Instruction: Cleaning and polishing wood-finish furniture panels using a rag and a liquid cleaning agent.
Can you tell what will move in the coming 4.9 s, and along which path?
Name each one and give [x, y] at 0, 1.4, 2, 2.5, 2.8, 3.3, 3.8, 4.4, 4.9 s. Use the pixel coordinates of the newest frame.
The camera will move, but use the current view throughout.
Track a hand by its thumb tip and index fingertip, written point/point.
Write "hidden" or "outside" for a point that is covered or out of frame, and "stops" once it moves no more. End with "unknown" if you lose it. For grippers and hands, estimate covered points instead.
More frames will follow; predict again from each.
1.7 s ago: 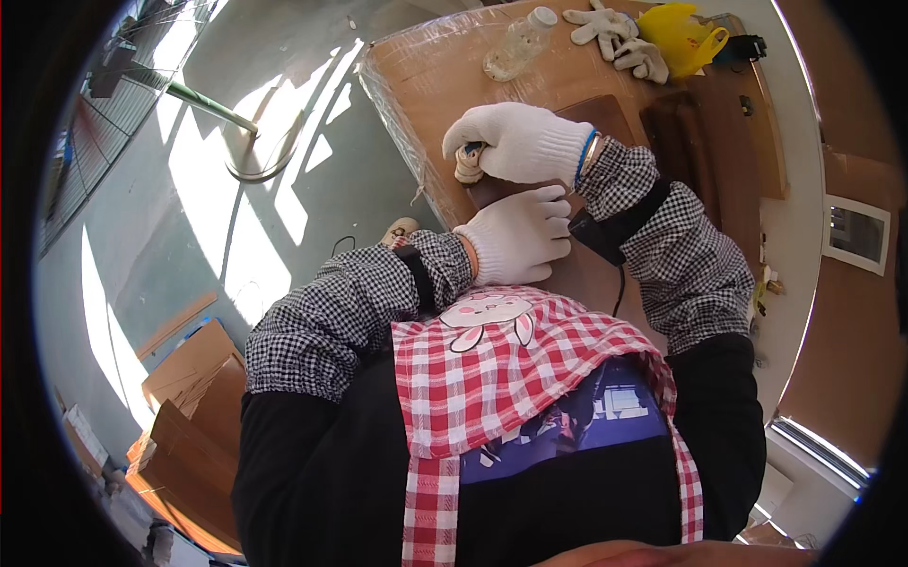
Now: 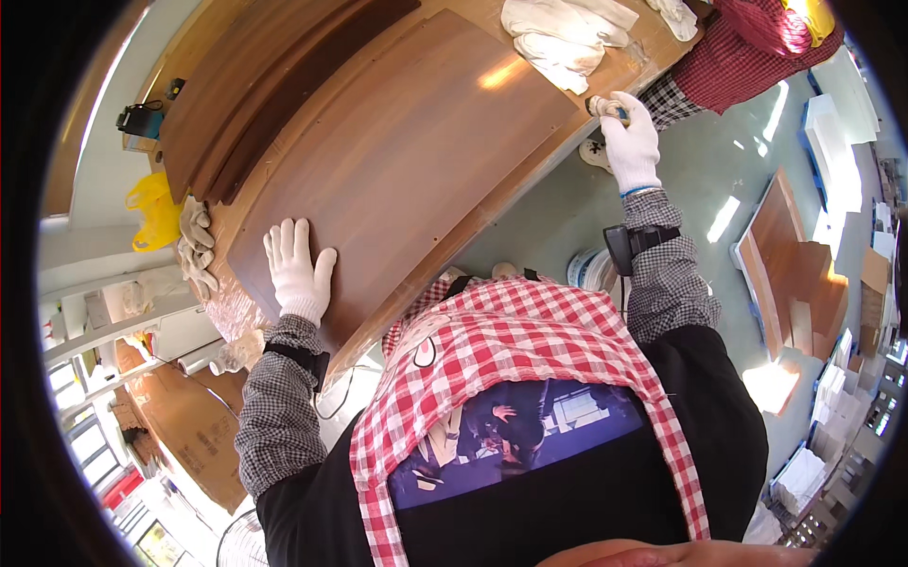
brown wood-finish panel: [404, 170] [401, 164] [404, 163] [401, 163] [401, 164] [380, 181] [357, 204] [344, 218] [328, 227]
small cloth-wrapped tool with blue end: [607, 108] [593, 101] [546, 153] [531, 175] [572, 133] [468, 230] [419, 271] [449, 234] [382, 303]
left hand: [326, 251]/[299, 219] [323, 257]/[299, 227] [323, 256]/[299, 227] [324, 252]/[300, 225] [327, 248]/[303, 223] [328, 255]/[310, 225] [302, 277]/[286, 255] stops
right hand: [604, 112]/[613, 99] [593, 101]/[590, 87] [555, 156]/[549, 139] [535, 181]/[530, 163] [565, 147]/[572, 125] [475, 233]/[475, 216] [423, 277]/[416, 259] [439, 243]/[445, 220] [382, 313]/[375, 295]

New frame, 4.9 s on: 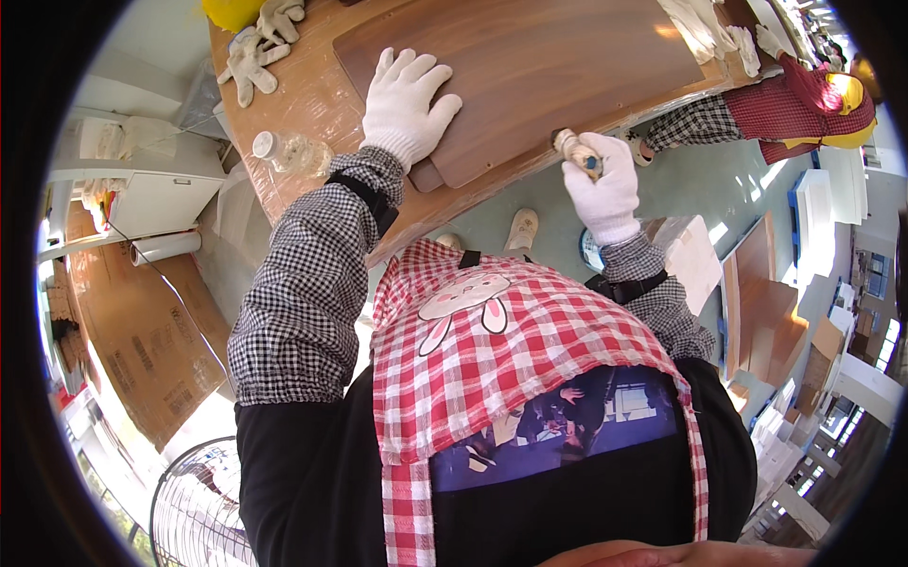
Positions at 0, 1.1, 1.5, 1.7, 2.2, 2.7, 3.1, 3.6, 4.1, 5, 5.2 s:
brown wood-finish panel: [539, 60] [518, 52] [515, 45] [508, 42] [509, 46] [509, 42] [505, 55] [483, 98] [490, 123] [491, 134] [486, 115]
small cloth-wrapped tool with blue end: [576, 150] [486, 184] [470, 188] [538, 152] [559, 133] [483, 162] [632, 99] [687, 94] [656, 78] [563, 15] [511, 14]
left hand: [451, 97]/[444, 72] [447, 87]/[438, 64] [444, 85]/[433, 63] [439, 82]/[433, 62] [432, 85]/[424, 62] [422, 84]/[414, 63] [393, 111]/[389, 83] [342, 175]/[319, 151] [363, 205]/[334, 188] [369, 227]/[338, 214] [380, 209]/[351, 198]
right hand: [564, 163]/[573, 139] [482, 195]/[478, 171] [471, 202]/[466, 179] [525, 161]/[534, 137] [549, 136]/[557, 117] [481, 179]/[478, 150] [626, 104]/[633, 89] [689, 98]/[686, 88] [661, 84]/[651, 73] [562, 8]/[551, 12] [516, 11]/[501, 14]

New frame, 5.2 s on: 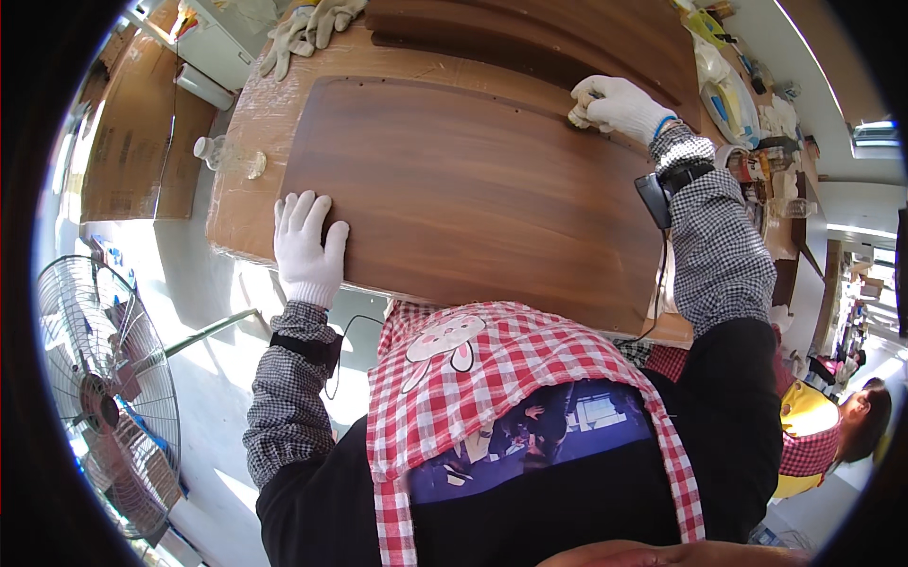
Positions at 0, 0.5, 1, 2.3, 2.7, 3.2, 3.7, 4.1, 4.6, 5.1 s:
brown wood-finish panel: [475, 196] [420, 183] [406, 153] [456, 163] [469, 158] [506, 99] [500, 97] [493, 81] [463, 135] [472, 135]
small cloth-wrapped tool with blue end: [583, 111] [400, 53] [317, 54] [698, 195] [676, 179] [741, 170] [710, 160] [751, 149] [681, 146] [760, 160]
left hand: [337, 224]/[323, 201] [349, 232]/[340, 213] [354, 234]/[342, 225] [306, 146]/[281, 126] [311, 136]/[286, 124] [230, 74]/[242, 68] [187, 70]/[206, 44] [209, 43]/[201, 38] [299, 62]/[277, 74] [315, 86]/[288, 62]
right hand: [588, 111]/[575, 104] [397, 53]/[390, 51] [311, 54]/[311, 60] [687, 199]/[680, 193] [678, 173]/[673, 187] [747, 178]/[738, 183] [743, 168]/[728, 159] [753, 152]/[741, 134] [687, 137]/[674, 150] [754, 159]/[770, 161]

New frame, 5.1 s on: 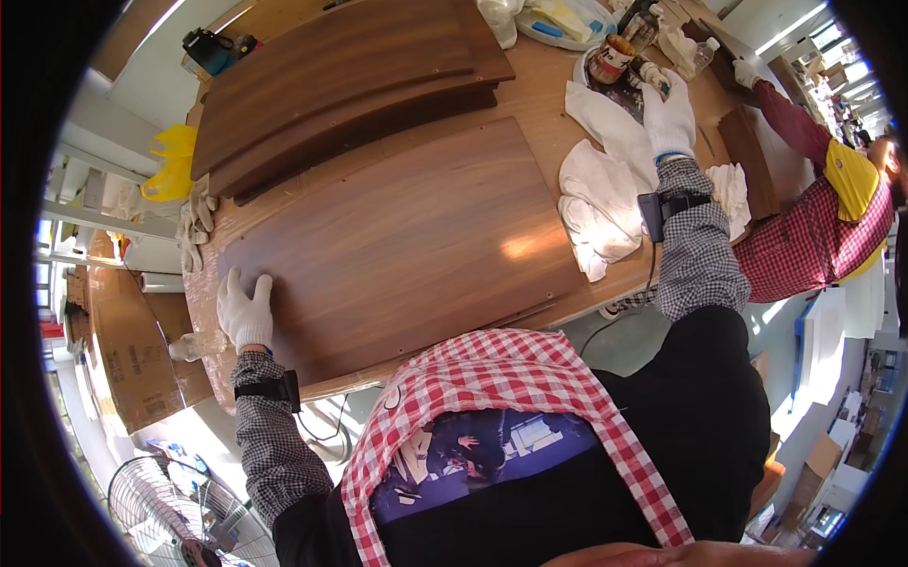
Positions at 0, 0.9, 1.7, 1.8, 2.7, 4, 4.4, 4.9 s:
brown wood-finish panel: [404, 244] [395, 243] [333, 279] stops
white rag: [599, 207] [594, 204] [283, 356] [269, 369] [298, 245] [252, 386] [256, 383] [321, 248]
clear plastic bottle with white cap: [199, 344] [199, 344] [199, 344] [199, 344] [212, 334] [275, 330] [274, 331] [274, 309]
left hand: [261, 278]/[234, 268] [289, 279]/[265, 269] [358, 270]/[385, 265] [355, 299]/[387, 296] [217, 337]/[190, 340] [279, 354]/[269, 312] [273, 353]/[265, 316] [301, 336]/[283, 277]
right hand: [647, 82]/[665, 70] [601, 219]/[606, 201] [379, 314]/[351, 276] [382, 311]/[368, 271] [409, 185]/[406, 145] [332, 299]/[327, 290] [332, 303]/[322, 296] [431, 162]/[448, 149]

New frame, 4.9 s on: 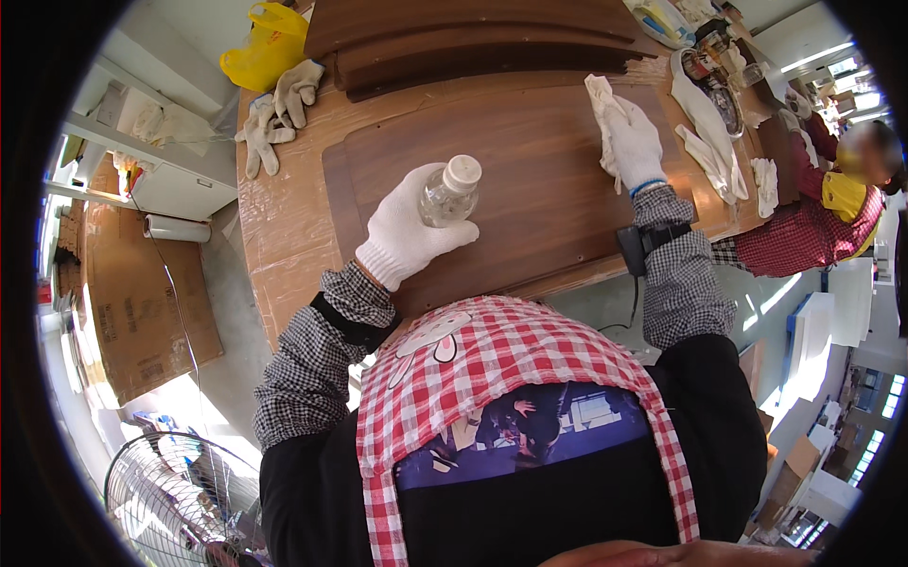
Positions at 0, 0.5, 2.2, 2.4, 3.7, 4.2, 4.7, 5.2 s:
brown wood-finish panel: [514, 184] [514, 184] [514, 184] [514, 184] [514, 184] [541, 185] [541, 175] [546, 155]
white rag: [606, 120] [559, 103] [509, 193] [499, 248] [371, 264] [695, 156] [724, 164] [750, 176]
clear plastic bottle with white cap: [448, 196] [441, 219] [365, 199] [272, 223] [268, 274] stops
left hand: [473, 233]/[444, 171] [466, 251]/[444, 194] [399, 214]/[365, 176] [309, 213]/[275, 199] [335, 303]/[301, 289] [394, 225]/[345, 205] [382, 203]/[326, 203] [329, 187]/[305, 196]
right hand: [610, 101]/[610, 97] [570, 112]/[563, 92] [534, 219]/[531, 188] [527, 251]/[495, 225] [379, 257]/[347, 235] [670, 146]/[678, 131] [656, 134]/[658, 118] [678, 118]/[666, 115]

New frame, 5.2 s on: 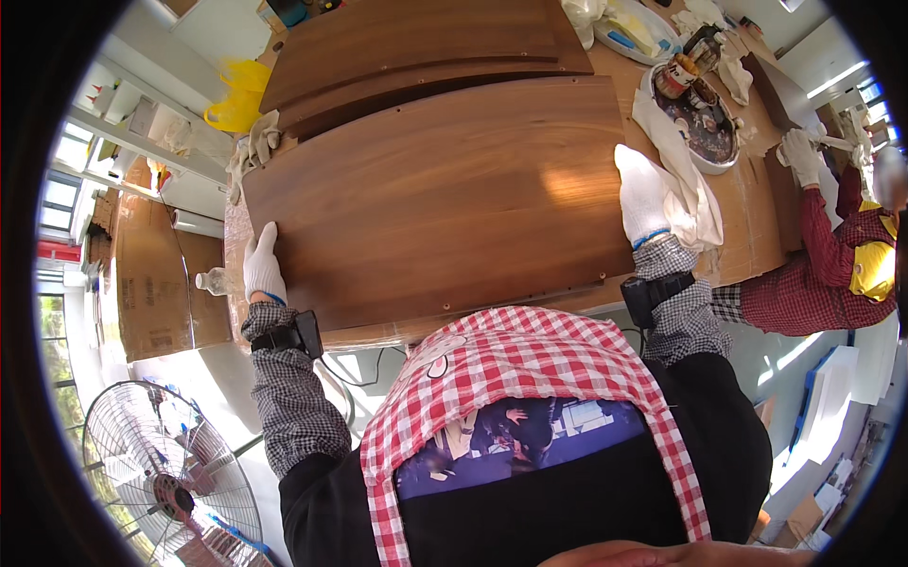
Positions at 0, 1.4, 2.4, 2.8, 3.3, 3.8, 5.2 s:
brown wood-finish panel: [440, 198] [450, 244] [435, 248] [442, 241] [412, 245] [392, 252] [365, 271]
white rag: [691, 213] [665, 226] [665, 226] [650, 196] [467, 170] [437, 171] [375, 242]
left hand: [267, 223]/[262, 225] [264, 344]/[285, 317] [264, 320]/[271, 309] [284, 323]/[287, 313] [294, 329]/[284, 321] stops
right hand: [619, 148]/[614, 145] [629, 189]/[629, 179] [626, 194]/[632, 167] [655, 201]/[664, 179] [507, 147]/[517, 134] [499, 141]/[505, 146] [472, 185]/[458, 181]

